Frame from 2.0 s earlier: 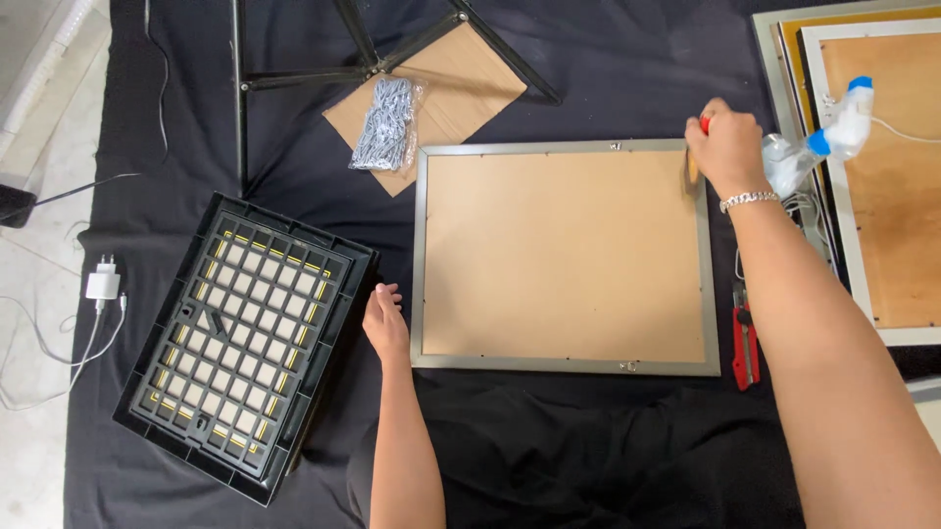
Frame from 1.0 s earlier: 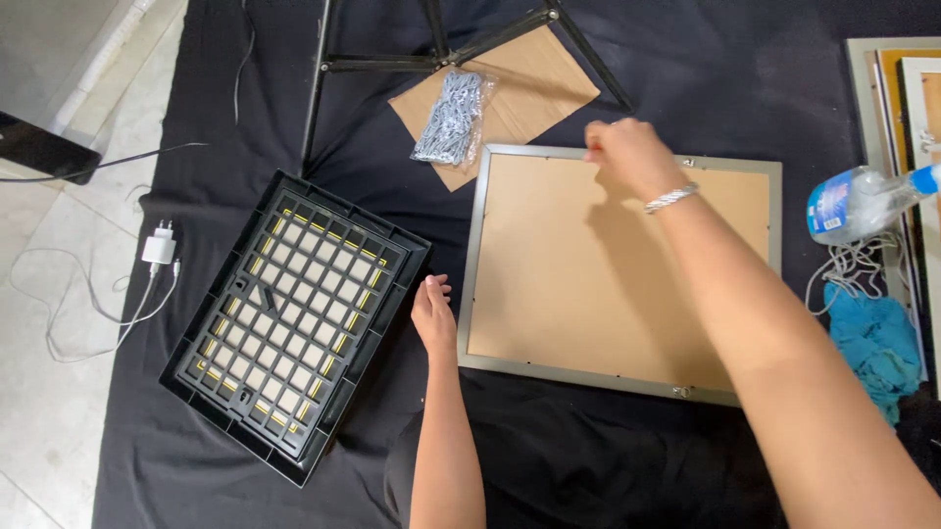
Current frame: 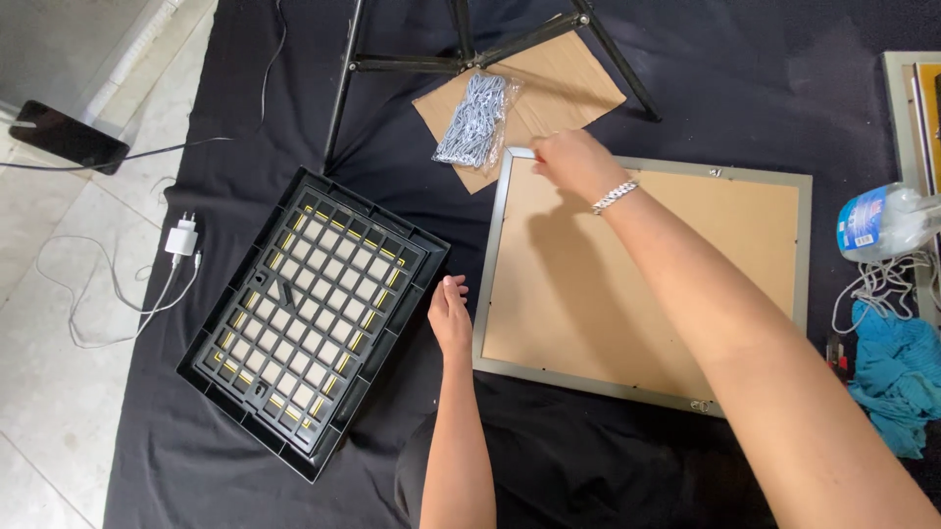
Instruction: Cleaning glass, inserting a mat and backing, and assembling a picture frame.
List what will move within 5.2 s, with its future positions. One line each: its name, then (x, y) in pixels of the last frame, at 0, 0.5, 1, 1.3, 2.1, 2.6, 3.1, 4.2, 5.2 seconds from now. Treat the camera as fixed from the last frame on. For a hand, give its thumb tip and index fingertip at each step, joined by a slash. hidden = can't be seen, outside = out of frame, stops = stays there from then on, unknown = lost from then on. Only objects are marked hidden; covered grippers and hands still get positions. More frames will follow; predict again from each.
paintbrush with red-tipped wooden handle: (560, 155) (531, 152) (522, 319) (515, 316) (713, 169) (628, 184) (538, 200) (483, 244) (505, 286)
left hand: (446, 279)/(464, 279) (444, 278)/(464, 276) (435, 278)/(455, 275) (435, 277)/(455, 276) (434, 277)/(453, 277) (435, 277)/(454, 278) (435, 277)/(451, 280) (439, 280)/(456, 282) (430, 297)/(443, 294)
right hand: (536, 170)/(543, 164) (536, 124)/(545, 131) (537, 300)/(543, 315) (521, 289)/(528, 295) (736, 144)/(749, 148) (666, 159)/(673, 161) (549, 174)/(551, 177) (494, 220)/(501, 227) (622, 304)/(631, 284)

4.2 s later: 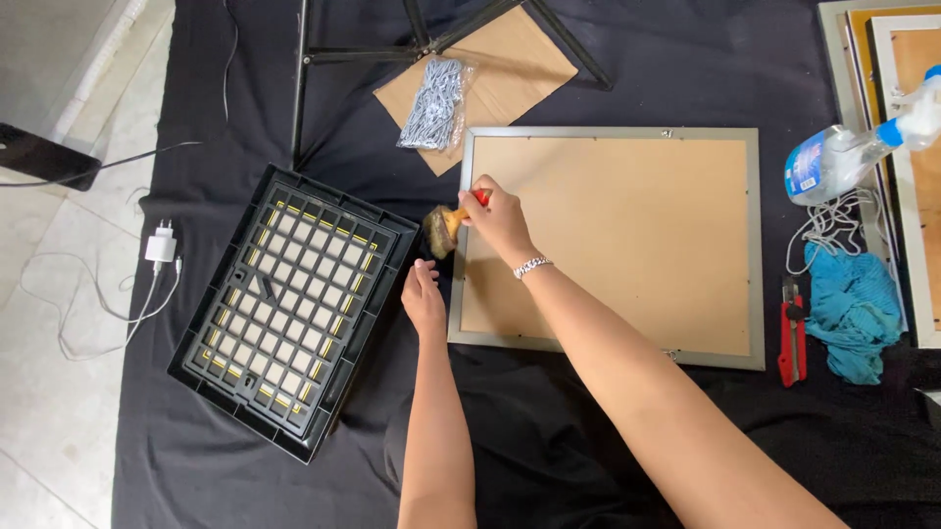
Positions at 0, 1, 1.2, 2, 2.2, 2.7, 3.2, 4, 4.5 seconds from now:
paintbrush with red-tipped wooden handle: (453, 220) (477, 258) (482, 266) (792, 345) (756, 349) (472, 327) (640, 333) (496, 320) (503, 176)
left hand: (416, 262)/(434, 264) (407, 278)/(421, 274) (407, 281)/(419, 279) (410, 302)/(422, 296) (409, 322)/(430, 310) (406, 300)/(419, 292) (410, 295)/(424, 289) (409, 289)/(421, 283) (408, 282)/(421, 276)
right hand: (460, 196)/(469, 202) (591, 264)/(597, 243) (473, 255)/(482, 254) (815, 321)/(827, 333) (756, 339)/(764, 342) (468, 313)/(481, 315) (656, 312)/(662, 321) (501, 312)/(509, 316) (505, 163)/(510, 160)

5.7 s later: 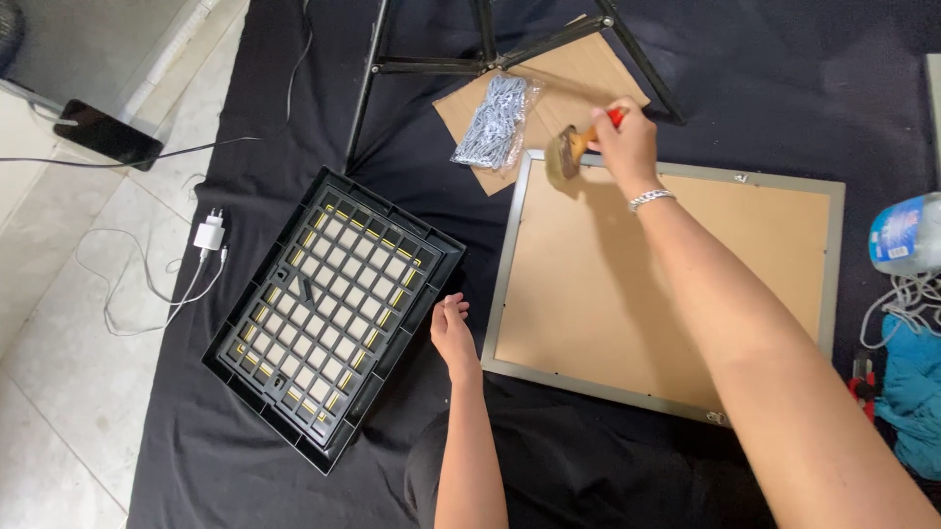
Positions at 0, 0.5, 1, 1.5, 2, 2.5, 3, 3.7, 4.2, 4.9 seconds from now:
paintbrush with red-tipped wooden handle: (579, 143) (870, 188) (856, 195) (848, 362) (808, 446) (503, 385) (756, 426) outside outside outside
left hand: (446, 300)/(463, 296) (445, 303)/(460, 298) (447, 304)/(461, 302) (447, 308)/(461, 308) (444, 316)/(459, 313) (439, 311)/(450, 306) (452, 316)/(463, 314) (576, 348)/(574, 343) (593, 344)/(591, 336) (485, 321)/(471, 310)
right hand: (596, 112)/(599, 120) (899, 149)/(913, 156) (846, 185)/(862, 188) (840, 369)/(851, 363) (792, 429)/(808, 438) (497, 356)/(510, 359) (755, 390)/(759, 392) (930, 395)/(930, 383) (894, 388)/(910, 382) (774, 397)/(794, 388)

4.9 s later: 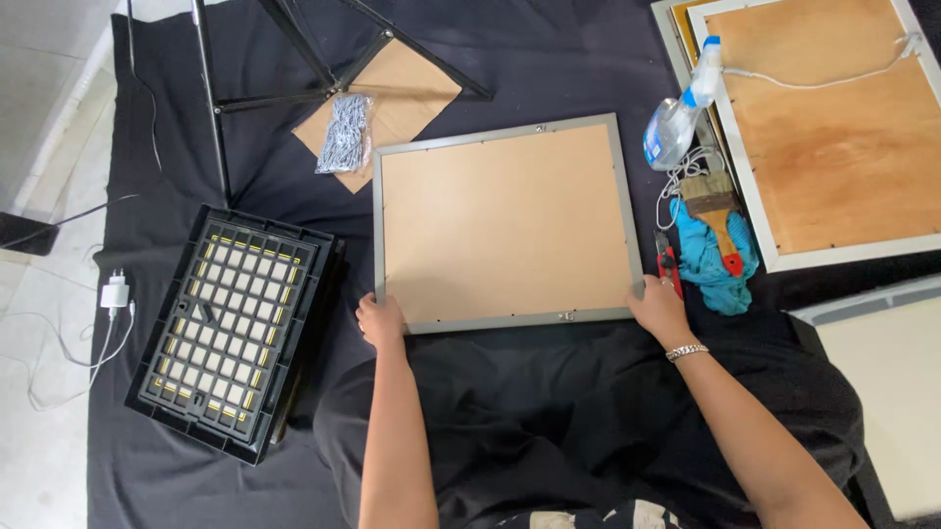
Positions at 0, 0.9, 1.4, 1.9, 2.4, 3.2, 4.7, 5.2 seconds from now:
tangled white cord: (684, 176) (688, 169) (700, 153) (522, 287) (455, 272) (483, 266) (684, 220) (684, 220)
left hand: (385, 298)/(372, 293) (408, 300)/(376, 296) (406, 291)/(379, 297) (482, 260)/(520, 276) (454, 267)/(467, 279) (483, 265)/(491, 252) (391, 313)/(380, 318) (384, 301)/(373, 313)
right hand: (625, 290)/(642, 281) (657, 185)/(677, 182) (738, 135)/(744, 133) (513, 292)/(512, 298) (560, 268)/(553, 226) (501, 283)/(494, 266) (655, 266)/(653, 269) (636, 272)/(656, 273)

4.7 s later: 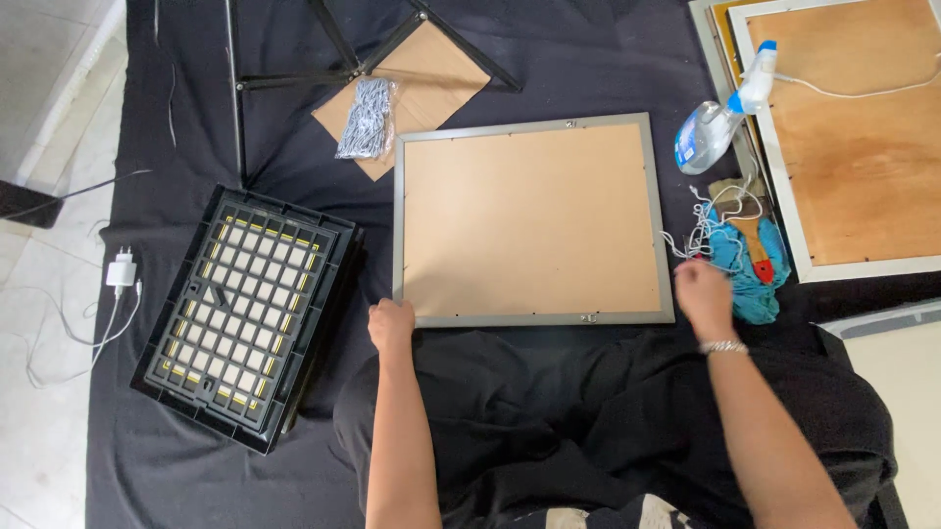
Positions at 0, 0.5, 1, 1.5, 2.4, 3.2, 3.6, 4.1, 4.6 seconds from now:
pink picture frame with brown backing: (529, 222) (533, 228) (540, 277) (540, 286) (555, 159) (541, 159) (529, 201) (531, 220) (538, 224)
left hand: (406, 306)/(393, 310) (400, 294)/(387, 306) (381, 343)/(370, 356) (351, 348)/(361, 341) (338, 198)/(348, 180) (334, 194)/(358, 192) (372, 207)/(389, 217) (400, 220)/(394, 225) (404, 225)/(397, 230)
right hand: (678, 271)/(675, 275) (657, 277)/(676, 279) (701, 317)/(722, 323) (746, 286)/(718, 294) (776, 120)/(745, 114) (694, 183)/(690, 194) (666, 201)/(663, 213) (647, 215)/(667, 217) (652, 219)/(670, 218)

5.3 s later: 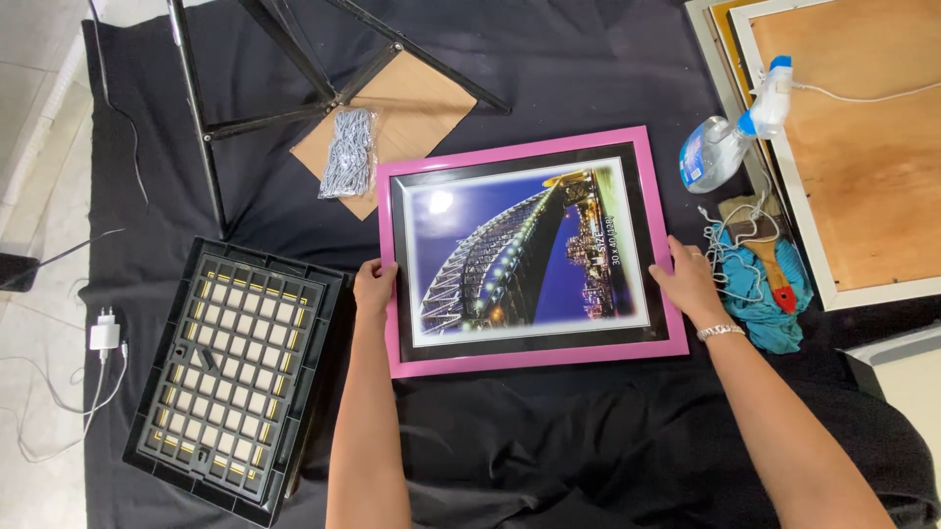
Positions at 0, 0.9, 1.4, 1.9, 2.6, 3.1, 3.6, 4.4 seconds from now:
paintbrush with red-tipped wooden handle: (762, 248) (847, 248) (681, 319) (552, 349) (420, 374) (691, 322) (641, 208) (631, 134)
left hand: (395, 264)/(383, 262) (582, 420)/(578, 415) (589, 420)/(581, 408) (350, 342)/(354, 340) (349, 336)/(359, 335) (359, 332)/(365, 336) (371, 327)/(373, 330) (368, 326)/(371, 331)
right hand: (652, 269)/(670, 239) (868, 273)/(913, 272) (693, 315)/(702, 299) (548, 343)/(550, 336) (426, 360)/(428, 352) (694, 304)/(704, 302) (644, 192)/(654, 187) (637, 132)/(639, 121)

